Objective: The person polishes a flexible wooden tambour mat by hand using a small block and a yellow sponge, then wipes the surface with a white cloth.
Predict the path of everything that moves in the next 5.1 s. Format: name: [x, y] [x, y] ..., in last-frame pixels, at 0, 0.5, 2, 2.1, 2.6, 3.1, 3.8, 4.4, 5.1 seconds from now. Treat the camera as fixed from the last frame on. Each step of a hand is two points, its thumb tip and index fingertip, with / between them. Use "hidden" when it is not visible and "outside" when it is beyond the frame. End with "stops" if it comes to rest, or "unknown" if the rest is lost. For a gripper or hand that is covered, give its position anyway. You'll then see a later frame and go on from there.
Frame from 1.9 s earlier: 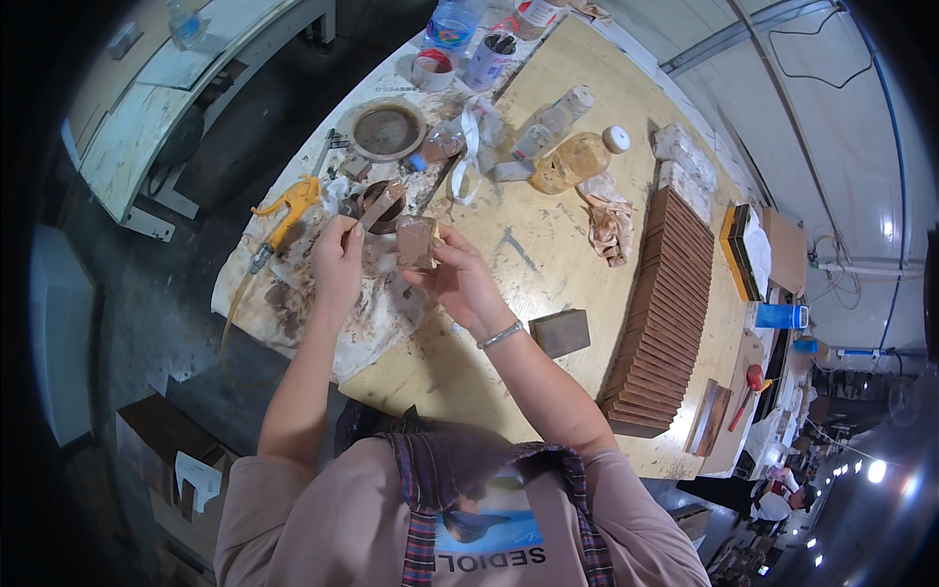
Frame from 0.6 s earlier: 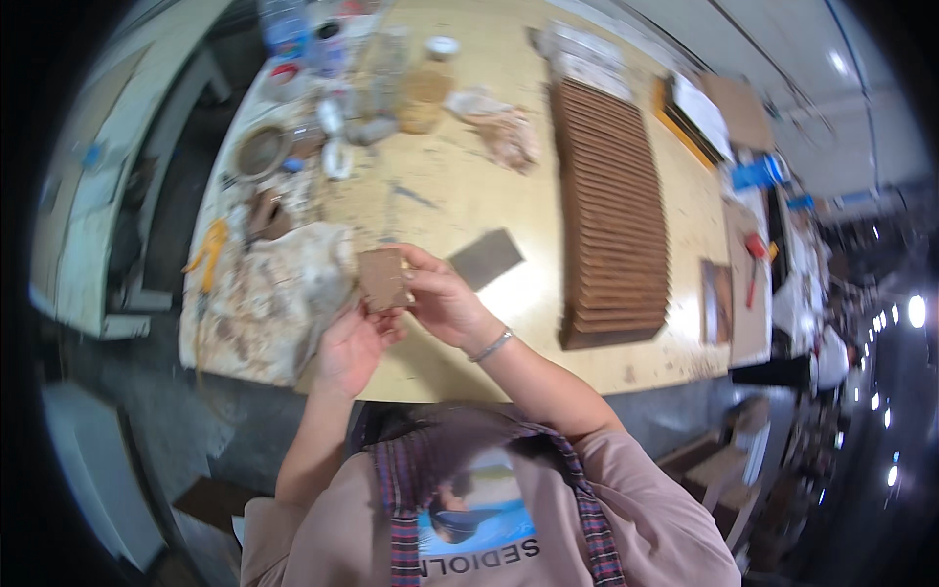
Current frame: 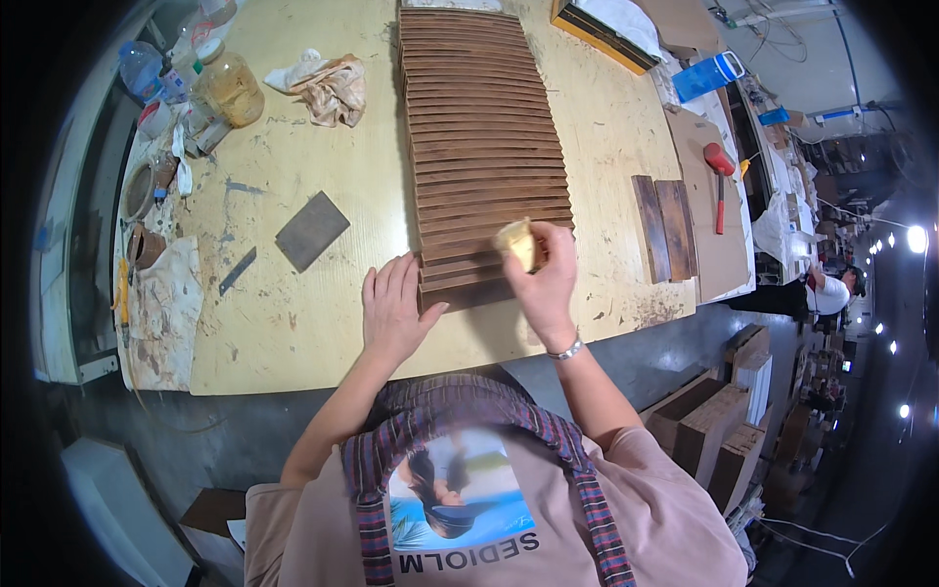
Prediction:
yellow sponge: [516, 244] [435, 246] [509, 243] [589, 248] [438, 278] [532, 273] [556, 227] [423, 214] [420, 186]
right hand: [513, 249]/[531, 227] [435, 255]/[449, 230] [502, 245]/[516, 234] [583, 245]/[599, 240] [444, 289]/[452, 266] [527, 281]/[541, 263] [545, 234]/[553, 222] [454, 213]/[455, 199] [427, 195]/[422, 180]

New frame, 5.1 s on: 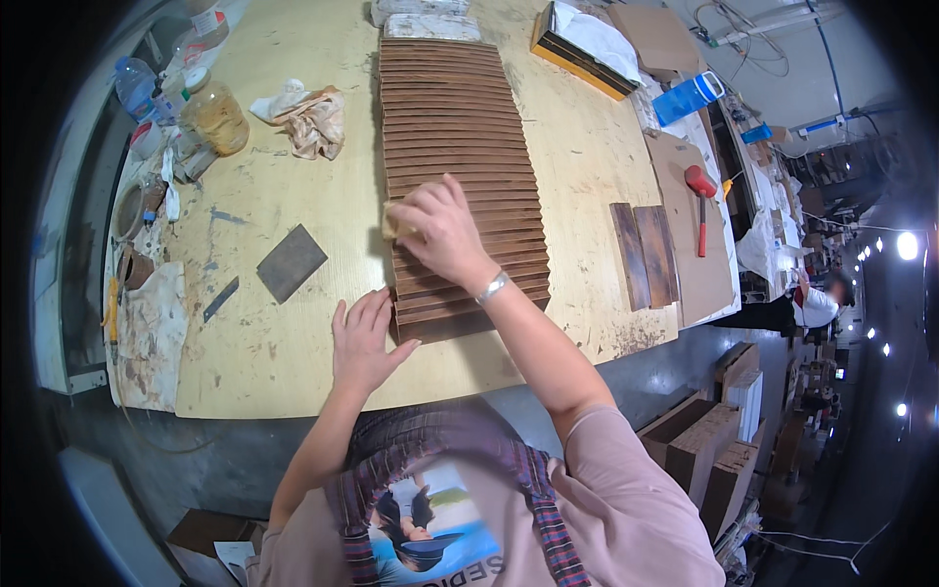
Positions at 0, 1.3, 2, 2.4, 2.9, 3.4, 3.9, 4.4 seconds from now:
yellow sponge: [392, 222] [264, 195] [437, 178] [495, 169] [573, 193] [611, 231] [613, 240] [602, 242]
wooden slatted tambour mat: [461, 179] [461, 179] [461, 179] [461, 179] [461, 179] [439, 194] [431, 194] [424, 193]
left hand: [414, 342]/[388, 298] [415, 346]/[388, 307] [419, 349]/[393, 307] [411, 354]/[389, 310] [423, 214]/[416, 159] [451, 117]/[431, 77] [457, 74]/[433, 42] [445, 59]/[424, 32]
right hand: [399, 230]/[394, 216] [294, 202]/[291, 187] [434, 196]/[448, 163] [485, 181]/[503, 156] [563, 200]/[583, 186] [604, 239]/[618, 230] [608, 248]/[622, 238] [595, 246]/[610, 237]

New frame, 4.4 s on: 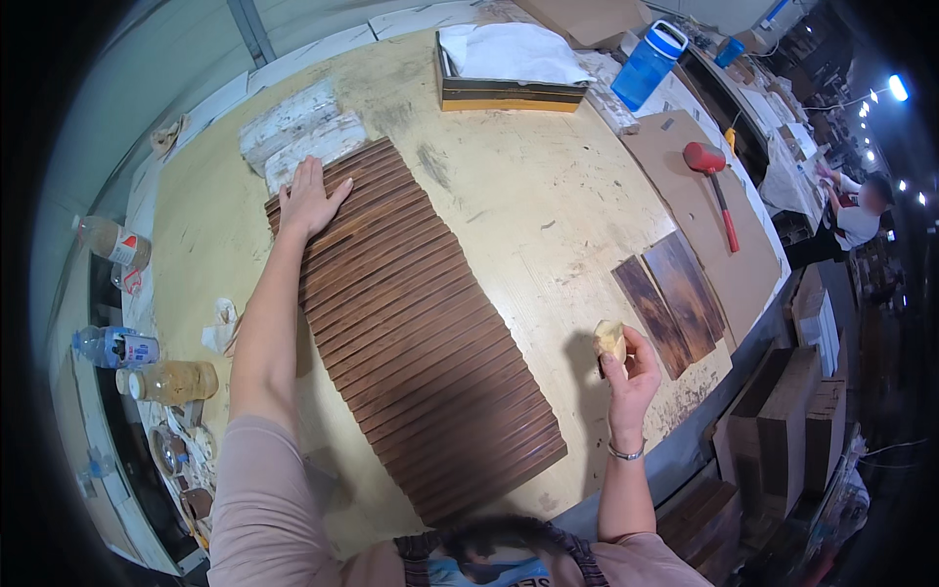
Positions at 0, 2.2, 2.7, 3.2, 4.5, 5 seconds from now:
yellow sponge: [610, 340] [625, 372] [506, 407] [497, 395] [450, 330] [403, 347]
wooden slatted tambour mat: [408, 326] [421, 341] stops
left hand: [351, 179]/[316, 154] [355, 437]/[321, 398] [447, 506]/[404, 473] [449, 500]/[407, 469] stops
right hand: [604, 349]/[619, 325] [617, 382]/[634, 358] [493, 418]/[510, 388] [487, 398]/[498, 383] [434, 338]/[438, 322] [429, 341]/[429, 323]

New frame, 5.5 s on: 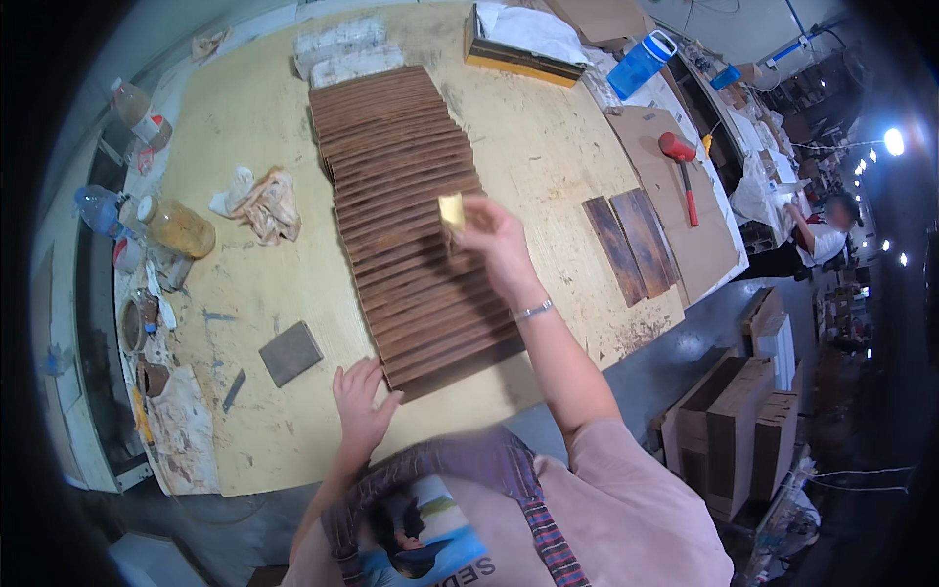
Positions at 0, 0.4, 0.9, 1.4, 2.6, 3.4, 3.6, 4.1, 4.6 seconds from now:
yellow sponge: [452, 214] [447, 369] [507, 306] [473, 216] [452, 183] [467, 164] [422, 132] [419, 116] [437, 121]
left hand: [394, 393]/[372, 365] [424, 382]/[446, 349] [494, 309]/[510, 286] [484, 248]/[499, 233] [435, 175]/[442, 159] [467, 168]/[473, 150] [428, 143]/[429, 123] [424, 128]/[423, 108] [428, 125]/[431, 122]
right hand: [456, 233]/[458, 204] [482, 380]/[427, 352] [490, 365]/[528, 306] [478, 358]/[509, 308] [488, 366]/[518, 314] [629, 215]/[526, 180] [513, 309]/[438, 258] [488, 148]/[495, 139] [459, 150]/[453, 152]

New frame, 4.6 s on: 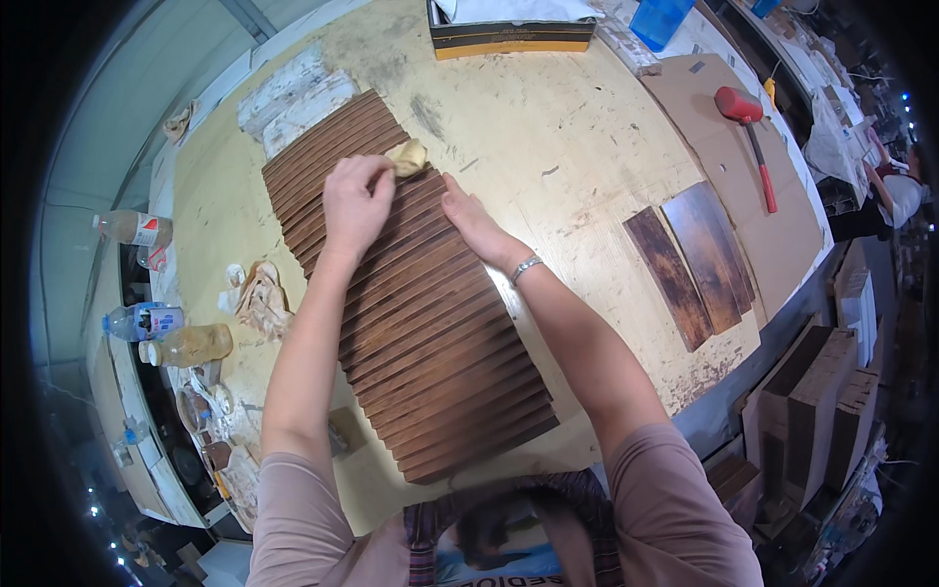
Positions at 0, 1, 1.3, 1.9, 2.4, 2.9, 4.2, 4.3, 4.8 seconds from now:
yellow sponge: [406, 157] [433, 160] [433, 160] [522, 148] [353, 197] [426, 179] [364, 261] [381, 230] [421, 242]
left hand: [389, 174]/[391, 170] [370, 169]/[376, 164] [416, 152]/[421, 144] [531, 147]/[500, 139] [355, 207]/[346, 186] [415, 189]/[415, 169] [351, 270]/[370, 248] [366, 242]/[381, 216] [400, 253]/[416, 233]
right hand: [439, 192]/[447, 179] [467, 216]/[453, 190] [464, 218]/[454, 194] [455, 227]/[457, 212] [462, 217]/[452, 199] [462, 217]/[450, 196] [469, 210]/[461, 197] [471, 211]/[460, 194] [453, 216]/[443, 198]

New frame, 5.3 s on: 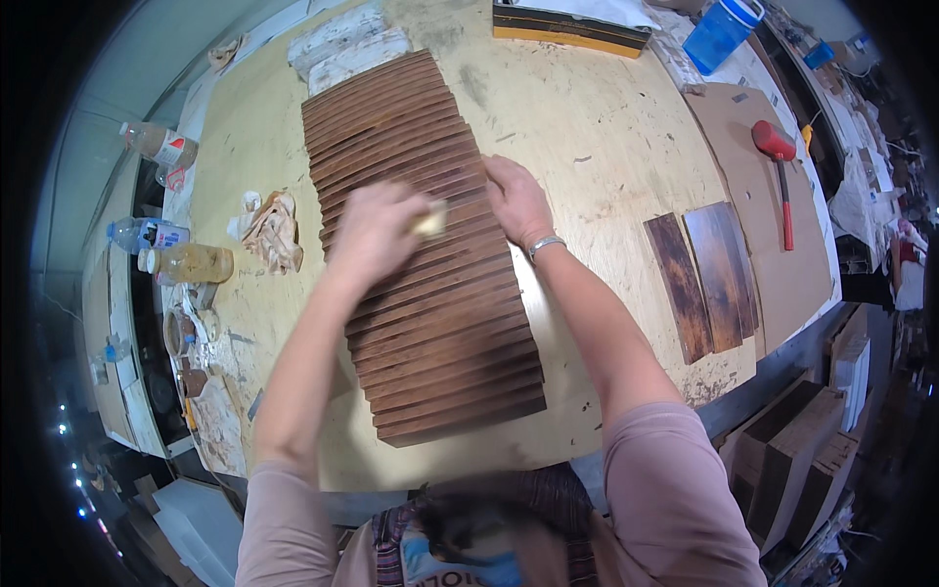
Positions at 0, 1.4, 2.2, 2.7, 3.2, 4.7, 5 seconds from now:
yellow sponge: [430, 219] [408, 193] [441, 125] [356, 109] [398, 110] [442, 141] [418, 111]
left hand: [409, 226]/[426, 210] [391, 203]/[405, 179] [431, 141]/[427, 118] [361, 119]/[353, 104] [391, 122]/[386, 103] [421, 151]/[438, 133] [396, 127]/[411, 103]
right hand: [493, 180]/[483, 166] [484, 180]/[478, 154] [478, 177]/[471, 145] [486, 174]/[478, 148] stops

